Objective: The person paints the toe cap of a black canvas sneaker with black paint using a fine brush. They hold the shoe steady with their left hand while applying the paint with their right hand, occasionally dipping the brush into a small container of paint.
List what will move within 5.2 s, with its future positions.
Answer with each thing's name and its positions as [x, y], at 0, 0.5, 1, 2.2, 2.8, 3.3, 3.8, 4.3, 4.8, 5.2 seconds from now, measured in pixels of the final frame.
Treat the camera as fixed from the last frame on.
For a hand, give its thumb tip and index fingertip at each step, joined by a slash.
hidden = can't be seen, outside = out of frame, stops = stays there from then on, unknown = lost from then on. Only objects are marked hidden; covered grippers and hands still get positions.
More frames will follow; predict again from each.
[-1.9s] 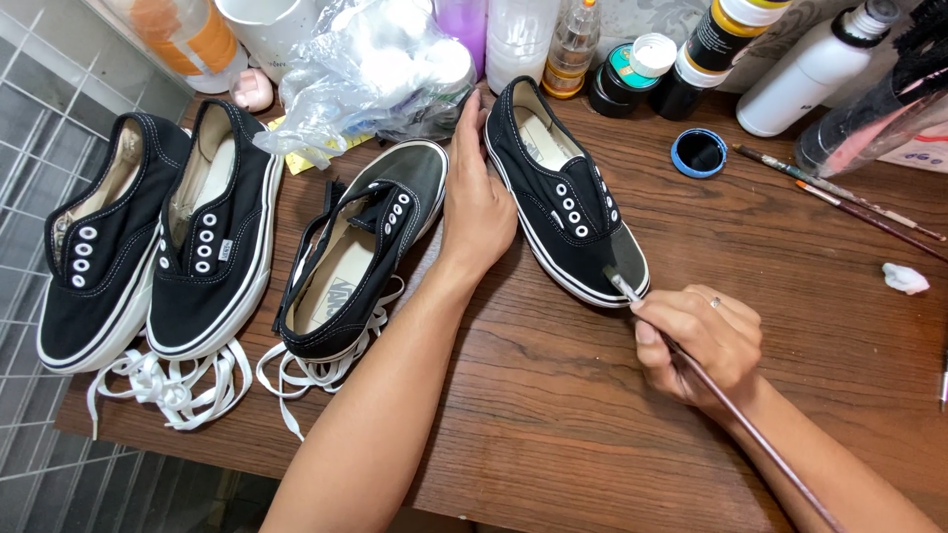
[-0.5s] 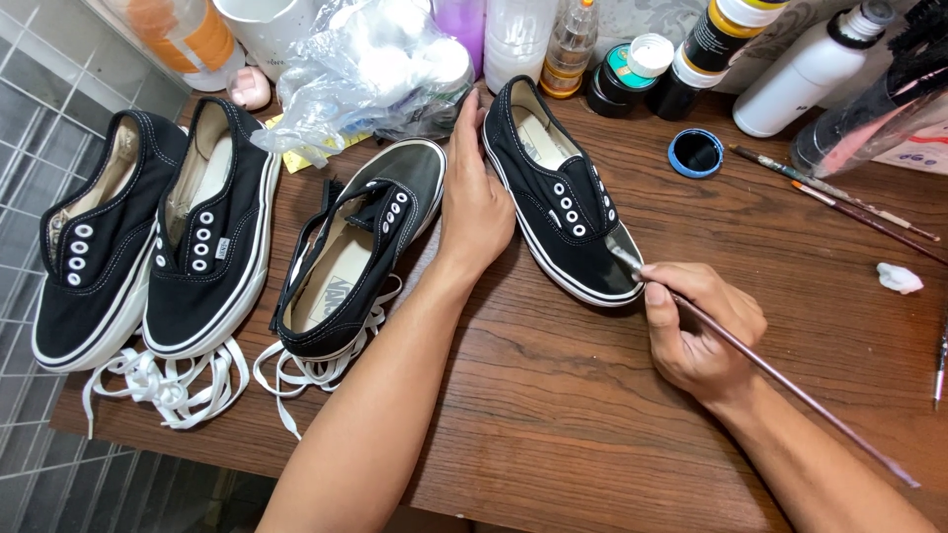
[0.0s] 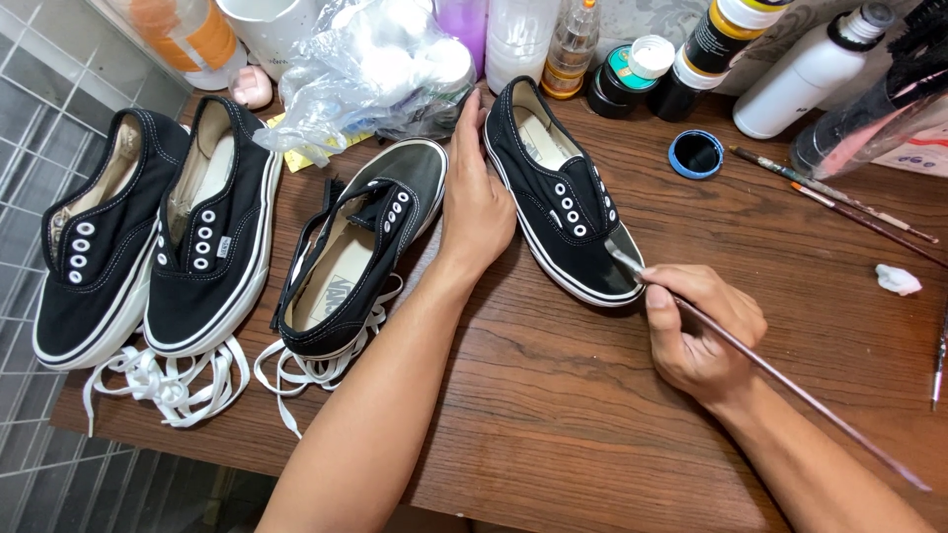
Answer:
long maroon-handled paintbrush: [763, 364] [771, 370] [774, 383] [744, 398] [763, 374] [851, 252] [871, 143] [853, 143] stops
right hand: [657, 290]/[647, 278] [661, 296]/[651, 287] [660, 308]/[650, 307] [644, 314]/[633, 307] [698, 300]/[682, 283] [810, 220]/[819, 205] [793, 132]/[788, 140] [782, 144]/[778, 142] stops

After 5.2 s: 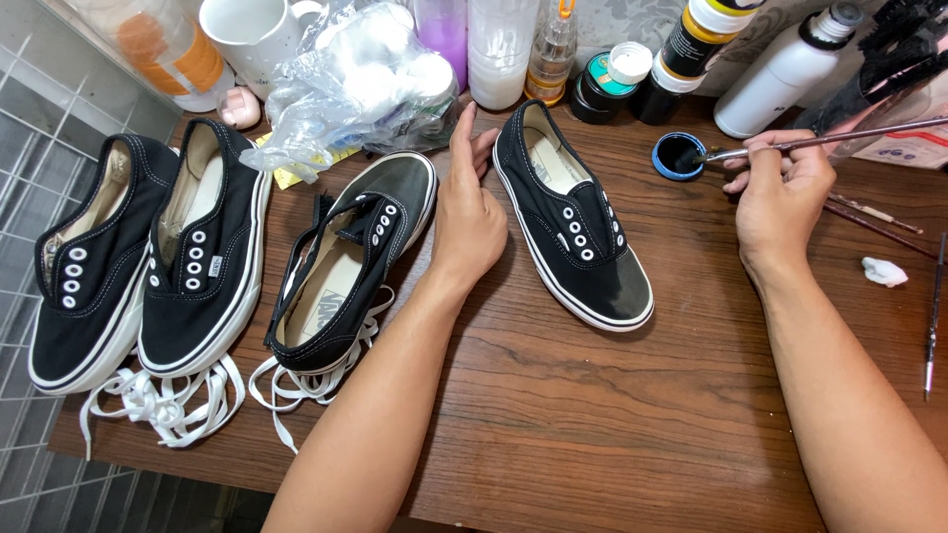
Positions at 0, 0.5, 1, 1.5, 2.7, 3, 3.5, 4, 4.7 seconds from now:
long maroon-handled paintbrush: [829, 139] [831, 135] [838, 131] [842, 131] [795, 405] [783, 416] [790, 430] [766, 426] [771, 428]
right hand: [763, 148]/[752, 145] [770, 130]/[766, 139] [762, 126]/[769, 156] [766, 129]/[773, 159] [678, 327]/[684, 323] [669, 327]/[661, 325] [678, 340]/[663, 338] [660, 330]/[650, 319] [659, 338]/[648, 338]

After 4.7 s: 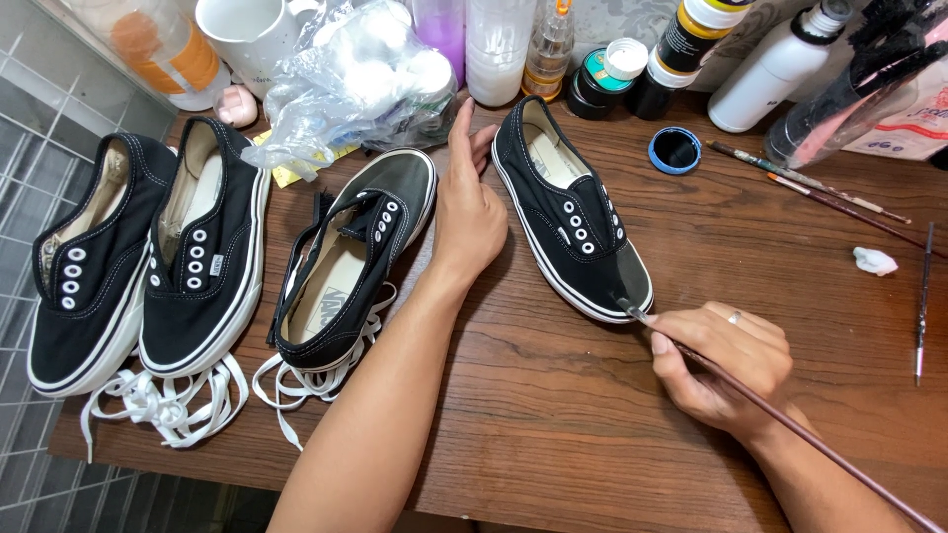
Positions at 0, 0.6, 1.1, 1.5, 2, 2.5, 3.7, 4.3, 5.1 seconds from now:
long maroon-handled paintbrush: [773, 413] [777, 416] [773, 418] [789, 408] [789, 400] [788, 397] [794, 388] [788, 383] [771, 408]
right hand: [661, 328]/[650, 328] [662, 333]/[652, 329] [662, 328]/[651, 325] [670, 326]/[657, 325] [669, 325]/[659, 323] [668, 327]/[658, 325] [674, 319]/[661, 317] [678, 313]/[669, 306] [657, 320]/[645, 314]

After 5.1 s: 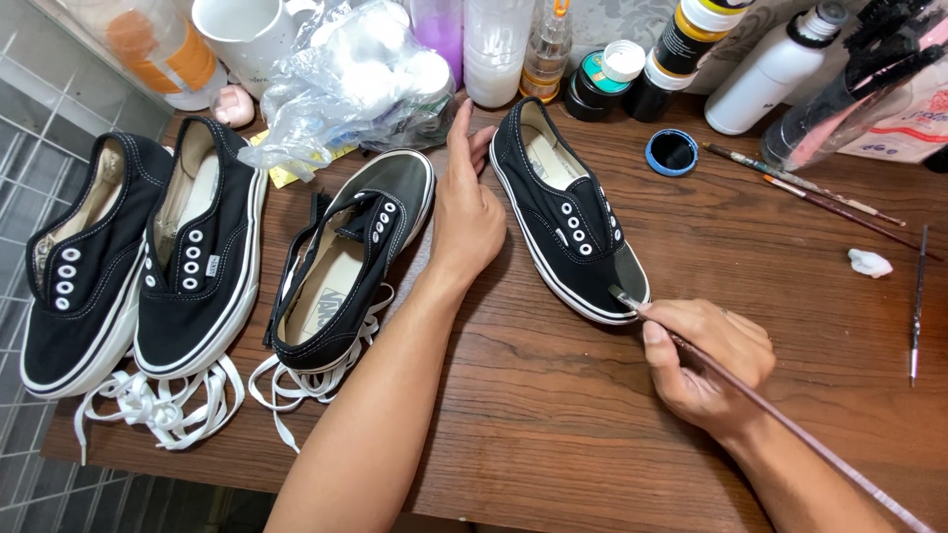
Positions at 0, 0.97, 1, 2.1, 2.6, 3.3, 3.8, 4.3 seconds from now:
black canvas sneaker with partly painted toe: [567, 213] [567, 213] [567, 213] [567, 213] [567, 213] [567, 213] [570, 215] [561, 254]
long maroon-handled paintbrush: [767, 409] [770, 402] [773, 403] [781, 397] [773, 389] [772, 392] [699, 337] [720, 355]
left hand: [473, 194]/[467, 104] [474, 193]/[467, 103] [474, 193]/[466, 103] [473, 194]/[467, 104] [473, 192]/[466, 103] [474, 192]/[467, 102] [467, 201]/[483, 91] [553, 212]/[484, 112]
right hand: [654, 321]/[642, 315] [655, 316]/[643, 306] [661, 319]/[647, 310] [668, 324]/[657, 321] [658, 326]/[648, 318] [711, 319]/[699, 295] [643, 301]/[691, 235] [675, 336]/[707, 250]

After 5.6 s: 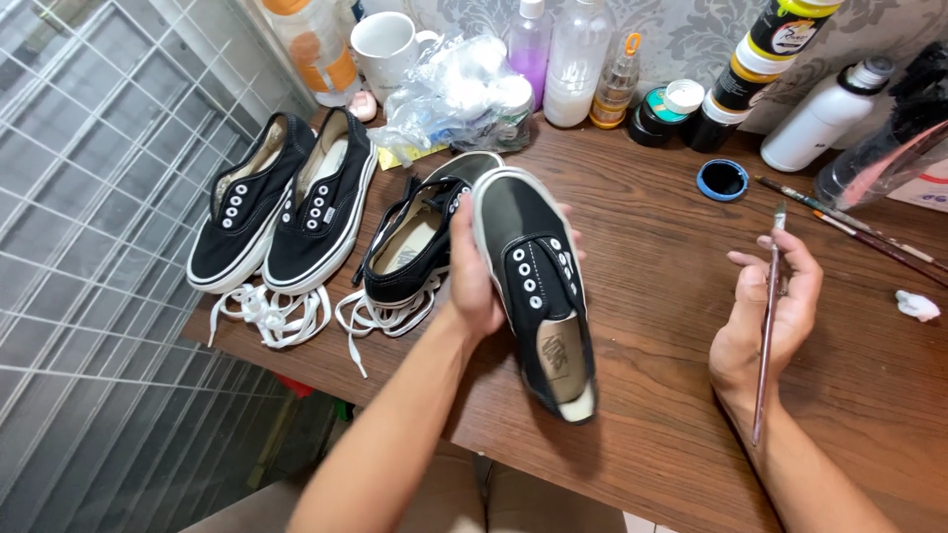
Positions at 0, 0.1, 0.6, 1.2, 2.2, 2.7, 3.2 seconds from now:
black canvas sneaker with partly painted toe: [535, 289] [554, 287] [584, 294] [606, 273] stops
long maroon-handled paintbrush: [767, 326] [770, 334] [866, 231] [858, 185] [890, 179] stops
left hand: [464, 193]/[569, 213] [511, 173]/[594, 198] [576, 181]/[644, 217] [557, 174]/[629, 209] stops
right hand: [759, 271]/[777, 237] [758, 275]/[771, 243] [790, 171]/[793, 163] [761, 157]/[759, 156] [801, 176]/[791, 171] stops

